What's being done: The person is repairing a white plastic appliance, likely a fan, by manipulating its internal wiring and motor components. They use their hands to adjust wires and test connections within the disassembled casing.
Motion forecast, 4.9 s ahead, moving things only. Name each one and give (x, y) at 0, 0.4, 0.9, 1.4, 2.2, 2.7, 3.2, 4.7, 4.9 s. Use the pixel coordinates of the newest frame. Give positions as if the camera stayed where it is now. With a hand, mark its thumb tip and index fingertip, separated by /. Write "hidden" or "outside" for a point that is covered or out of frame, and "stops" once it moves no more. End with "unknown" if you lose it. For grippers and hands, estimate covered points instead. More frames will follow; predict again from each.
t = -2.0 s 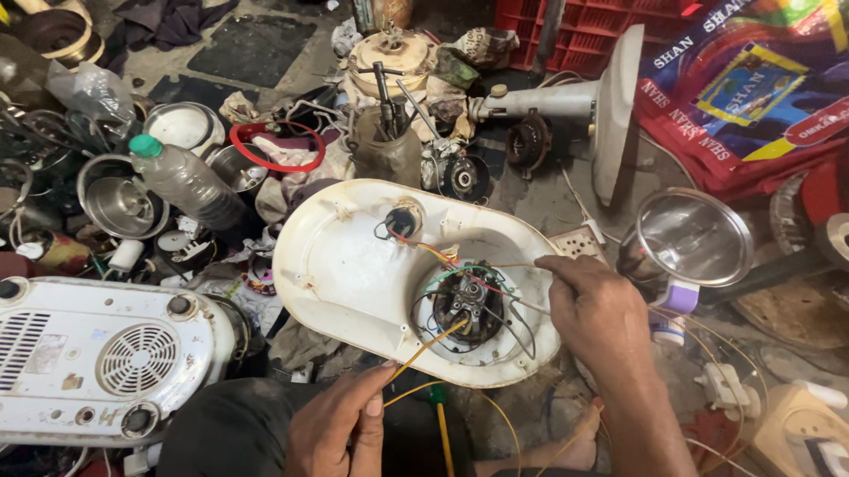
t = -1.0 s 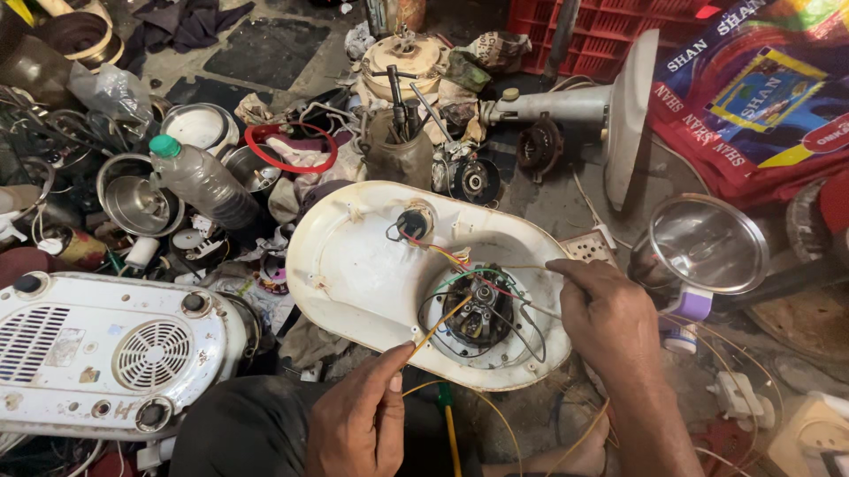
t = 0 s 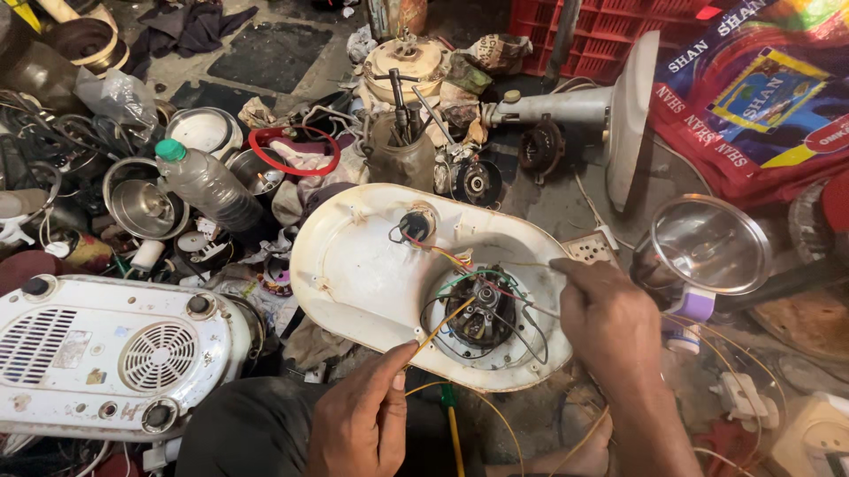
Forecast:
yellow test wire: (426, 342) (425, 341) (424, 343) (425, 343) (424, 343) (425, 341) (425, 341) (373, 340) (373, 338)
yellow test wire: (539, 264) (547, 272) (533, 272) (533, 274) (543, 268) (542, 271) (537, 275) (526, 355) (523, 357)
left hand: (399, 377)/(407, 344) (398, 377)/(406, 344) (399, 380)/(407, 348) (398, 380)/(406, 347) (400, 380)/(408, 347) (399, 378)/(406, 346) (399, 378)/(406, 345) (384, 224)/(379, 214) (388, 226)/(382, 219)
right hand: (576, 283)/(560, 264) (583, 282)/(569, 264) (565, 289)/(551, 270) (564, 291)/(550, 272) (577, 284)/(563, 265) (575, 285)/(562, 267) (568, 291)/(554, 274) (544, 398)/(547, 368) (540, 397)/(543, 369)

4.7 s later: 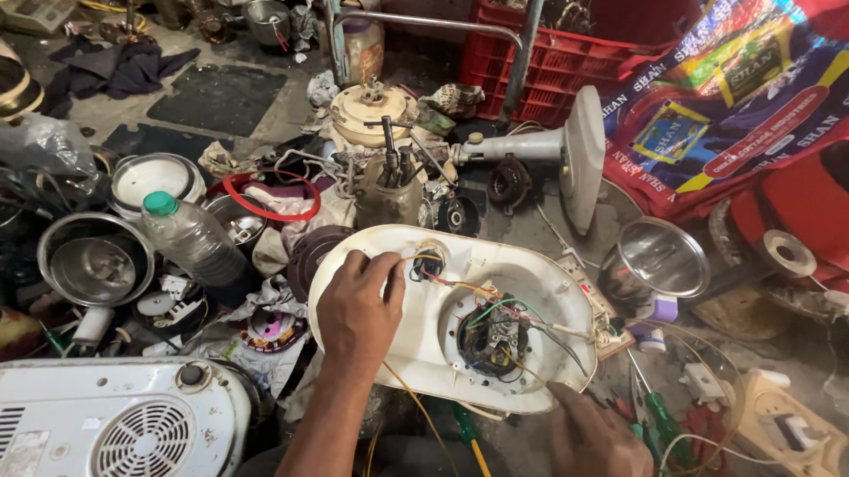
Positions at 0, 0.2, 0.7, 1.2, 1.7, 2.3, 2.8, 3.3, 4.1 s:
yellow test wire: (403, 384) (401, 382) (403, 390) (405, 391) (426, 383) (444, 366) (445, 367) (401, 369) (410, 374)
left hand: (401, 266)/(395, 257) (402, 267)/(396, 261) (398, 274)/(394, 267) (402, 273)/(396, 269) (446, 272)/(448, 265) (482, 262)/(477, 270) (480, 260)/(474, 265) (384, 267)/(382, 258) (397, 278)/(396, 269)

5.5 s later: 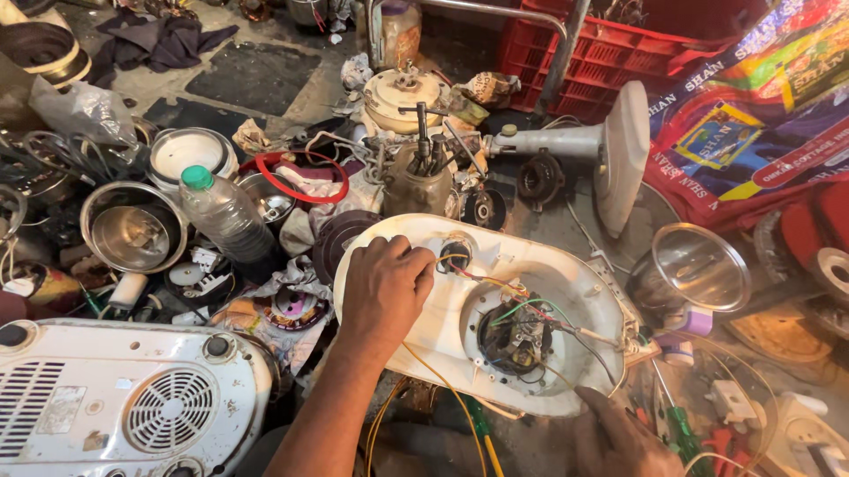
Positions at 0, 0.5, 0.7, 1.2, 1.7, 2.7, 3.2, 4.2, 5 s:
yellow test wire: (432, 371) (432, 372) (432, 372) (435, 368) (440, 367) (425, 412) (357, 389) (349, 355) (355, 388)
yellow test wire: (565, 380) (565, 381) (565, 381) (653, 313) (572, 289) (441, 453) (420, 458) (400, 428) (509, 468)
left hand: (429, 270)/(428, 264) (430, 273)/(428, 265) (429, 272)/(429, 264) (430, 274)/(429, 264) (429, 272)/(425, 263) (412, 420)/(433, 425) (348, 398)/(365, 407) (350, 370)/(354, 374) (495, 400)/(519, 348)
right hand: (587, 417)/(588, 389) (589, 416)/(586, 389) (589, 416)/(587, 391) (677, 352)/(680, 324) (606, 295)/(594, 279) outside (625, 348)/(646, 334) (635, 335)/(652, 329) (556, 437)/(559, 416)

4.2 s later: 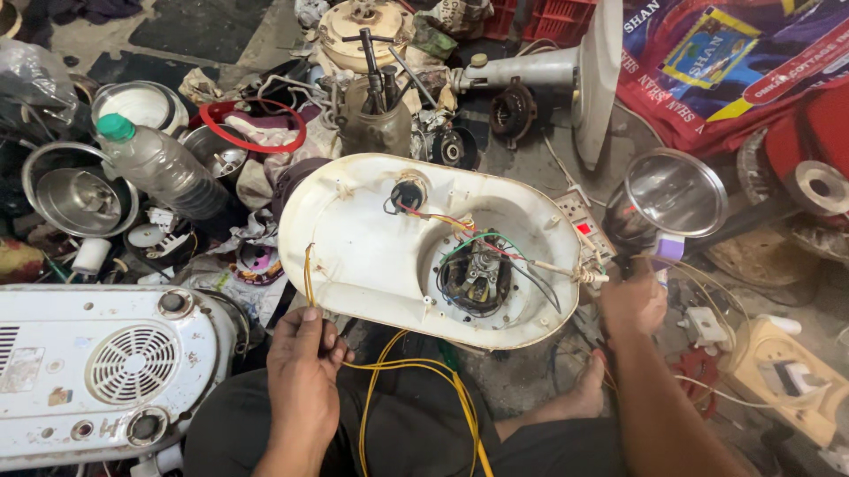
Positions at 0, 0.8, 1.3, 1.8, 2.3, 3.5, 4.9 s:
white plastic appliance housing: (428, 252) (428, 252) (443, 254) (441, 257) (440, 259) (442, 218) (434, 225)
yellow test wire: (312, 299) (454, 361) stops
yellow test wire: (371, 366) (472, 387) stops
electric motor with wires: (475, 276) (475, 276) (490, 272) (500, 272) (500, 272) (496, 231) (488, 238)
left hand: (313, 314)/(318, 318) (452, 332)/(472, 279) (450, 281)/(450, 262) (458, 295)/(467, 293) (456, 298)/(477, 295) (458, 255)/(470, 253) (461, 269)/(465, 266)
right hand: (612, 265)/(630, 259) (515, 363)/(517, 343) (514, 301)/(525, 237) (518, 307)/(531, 237) (515, 310)/(531, 238) (515, 250)/(507, 203) (507, 268)/(506, 212)

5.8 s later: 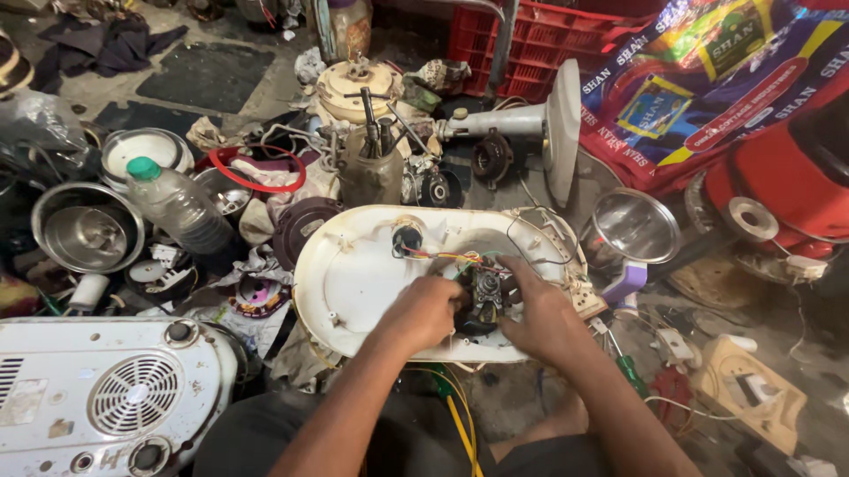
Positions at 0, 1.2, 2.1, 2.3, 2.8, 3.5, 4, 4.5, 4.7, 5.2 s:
white plastic appliance housing: (435, 282) (436, 281) (437, 282) (438, 284) (434, 282) (442, 290) (502, 301) (497, 277) (464, 274) (498, 274)
electric motor with wires: (483, 297) (482, 297) (484, 297) (484, 298) (487, 290) (484, 305) (514, 317) (508, 312) (495, 307) (507, 303)
left hand: (454, 307)/(463, 305) (473, 303)/(483, 286) (470, 305)/(482, 286) (472, 305)/(485, 289) (474, 311)/(487, 312) (377, 295)/(373, 276) (455, 289)/(432, 228) (484, 239)/(453, 203) (358, 227)/(367, 222) (403, 271)/(419, 287)
right hand: (500, 321)/(503, 256) (501, 278)/(502, 253) (503, 284)/(502, 248) (504, 284)/(506, 250) (508, 284)/(507, 253) (509, 291)/(517, 265) (536, 314)/(540, 293) (526, 310)/(531, 295) (521, 306)/(524, 289) (543, 290)/(540, 278)

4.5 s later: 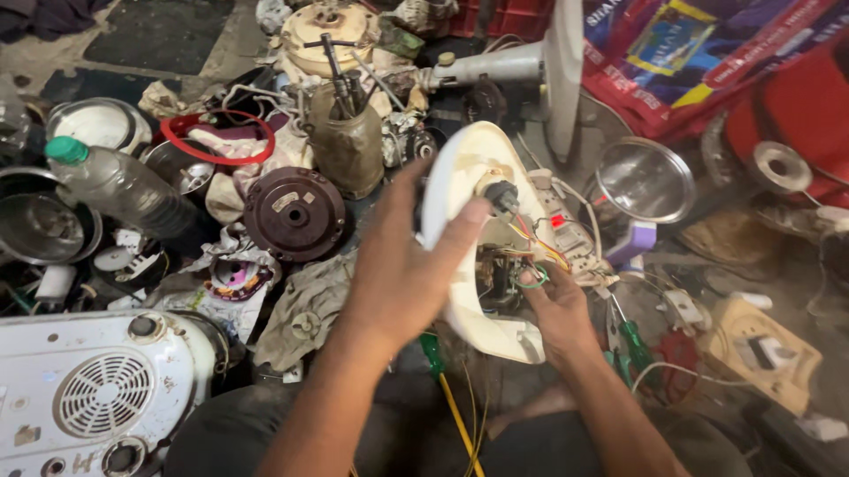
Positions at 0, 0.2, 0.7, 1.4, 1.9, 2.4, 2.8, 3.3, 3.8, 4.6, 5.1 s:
white plastic appliance housing: (488, 245) (456, 240) (493, 237) (487, 239) stops
electric motor with wires: (504, 278) (490, 274) (503, 268) (520, 261) stops
left hand: (463, 211)/(430, 166) (329, 198)/(343, 190) (392, 239)/(412, 254) (385, 246)/(413, 254) stops
right hand: (523, 276)/(529, 258) (517, 272)/(521, 253) (541, 253)/(539, 240) (533, 263)/(534, 244) stops

